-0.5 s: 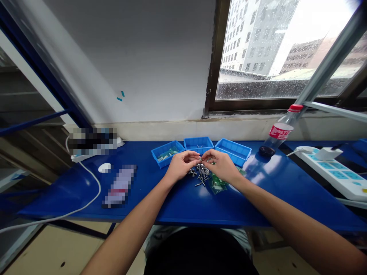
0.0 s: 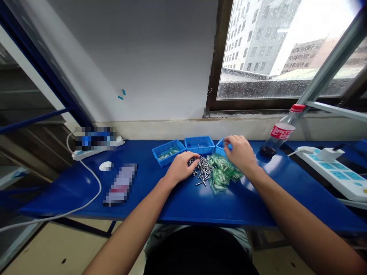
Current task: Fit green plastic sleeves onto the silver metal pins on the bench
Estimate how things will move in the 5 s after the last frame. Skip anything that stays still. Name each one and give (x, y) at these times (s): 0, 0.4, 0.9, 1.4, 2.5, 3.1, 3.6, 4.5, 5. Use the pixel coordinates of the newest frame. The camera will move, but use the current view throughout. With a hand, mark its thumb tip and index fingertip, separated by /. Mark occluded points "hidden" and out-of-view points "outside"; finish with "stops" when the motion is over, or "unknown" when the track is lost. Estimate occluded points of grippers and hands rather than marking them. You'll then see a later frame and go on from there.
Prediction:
right hand: (226, 144)/(223, 143) (205, 175)/(201, 164) (205, 166)/(202, 167) (206, 158)/(205, 158) (203, 160)/(203, 160) (204, 160)/(203, 159) (200, 160)/(201, 160) stops

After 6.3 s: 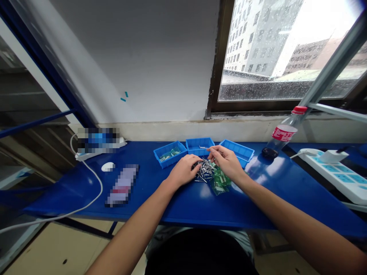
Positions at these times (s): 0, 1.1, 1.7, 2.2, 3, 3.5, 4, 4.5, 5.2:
small green plastic packet: hidden hidden (208, 155) (201, 155) (200, 154) (205, 151) (201, 152) (205, 151) (199, 155)
left hand: (202, 166)/(205, 162) (200, 165)/(203, 160) (206, 165)/(204, 150) (202, 158)/(199, 148) (200, 157)/(201, 155) (199, 154)/(197, 153) (199, 157)/(201, 153) (201, 156)/(200, 154) (203, 160)/(201, 150)
right hand: (212, 150)/(208, 153) (216, 156)/(213, 157) (213, 151)/(208, 150) (204, 159)/(203, 149) (206, 155)/(205, 150) (208, 154)/(209, 154) (207, 157)/(207, 149) stops

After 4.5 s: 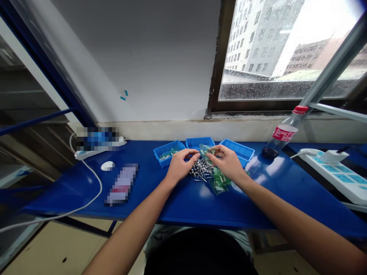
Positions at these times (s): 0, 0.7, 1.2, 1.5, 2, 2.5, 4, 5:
small green plastic packet: (205, 150) (199, 155) (203, 153) (196, 154) (199, 153) (190, 145) hidden hidden
left hand: (201, 156)/(200, 154) (203, 160)/(201, 150) (200, 155)/(197, 153) (205, 161)/(203, 150) (202, 158)/(200, 150) (184, 151)/(190, 145) (201, 160)/(206, 157) (202, 160)/(199, 154)
right hand: (207, 155)/(210, 154) (205, 158)/(205, 158) (206, 156)/(209, 155) (203, 165)/(200, 155) (204, 159)/(204, 155) (206, 156)/(206, 152) (206, 161)/(206, 162) (204, 162)/(204, 163)

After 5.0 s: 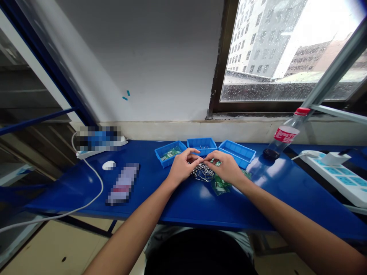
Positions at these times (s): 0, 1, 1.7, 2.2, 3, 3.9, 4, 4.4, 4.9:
silver metal pin: (204, 160) (203, 161) (204, 160) (202, 159) (204, 157) (205, 148) hidden hidden hidden
left hand: (203, 160)/(200, 155) (202, 164)/(201, 145) (203, 160)/(199, 143) (202, 158)/(198, 159) (205, 160)/(207, 159) (208, 179)/(209, 171) (207, 176)/(208, 171) (205, 172)/(206, 169) (197, 166)/(203, 167)
right hand: (205, 162)/(205, 163) (203, 162)/(204, 163) (205, 163)/(203, 164) (205, 162)/(202, 162) (205, 162)/(203, 165) (209, 148)/(210, 157) (208, 151)/(210, 158) (207, 158)/(208, 164) (207, 159)/(207, 163)

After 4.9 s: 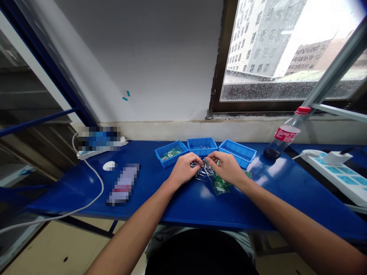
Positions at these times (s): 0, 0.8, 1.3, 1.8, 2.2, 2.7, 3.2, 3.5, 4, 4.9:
silver metal pin: (205, 159) (205, 159) (203, 161) (203, 163) (206, 162) (204, 158) (204, 158) (202, 159) (204, 156) (192, 142)
left hand: (198, 165)/(203, 167) (206, 161)/(206, 155) (202, 163)/(203, 161) (203, 166)/(198, 165) (205, 166)/(200, 162) (205, 160)/(200, 152) (205, 162)/(201, 161) (205, 163)/(197, 161) (206, 161)/(207, 159) (207, 173)/(209, 169)
right hand: (207, 159)/(207, 162) (209, 162)/(206, 160) (205, 163)/(201, 163) (204, 164)/(205, 165) (209, 163)/(209, 164) (205, 162)/(204, 164) (204, 163)/(202, 163) (205, 163)/(202, 164) (205, 162)/(202, 166) (198, 147)/(194, 151)

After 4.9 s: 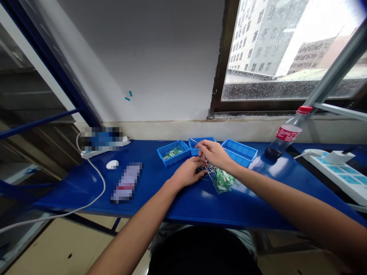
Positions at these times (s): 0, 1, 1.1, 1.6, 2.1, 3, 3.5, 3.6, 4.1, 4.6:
small green plastic packet: hidden (216, 159) (216, 159) (215, 154) (211, 153) (212, 155) (211, 155) (210, 154) stops
left hand: (208, 172)/(211, 168) (219, 176)/(223, 176) (216, 167)/(218, 167) (216, 153)/(213, 151) (213, 160)/(208, 151) (213, 162)/(214, 154) (212, 160)/(210, 149) (211, 159)/(209, 147) (209, 156)/(210, 153) (211, 157)/(207, 148)
right hand: (200, 146)/(196, 150) (219, 155)/(221, 161) (221, 155)/(219, 160) (216, 153)/(215, 153) (212, 155)/(214, 150) (217, 150)/(215, 146) (212, 156)/(212, 156) (212, 156)/(213, 157) (217, 149)/(213, 149) (213, 155)/(214, 154)

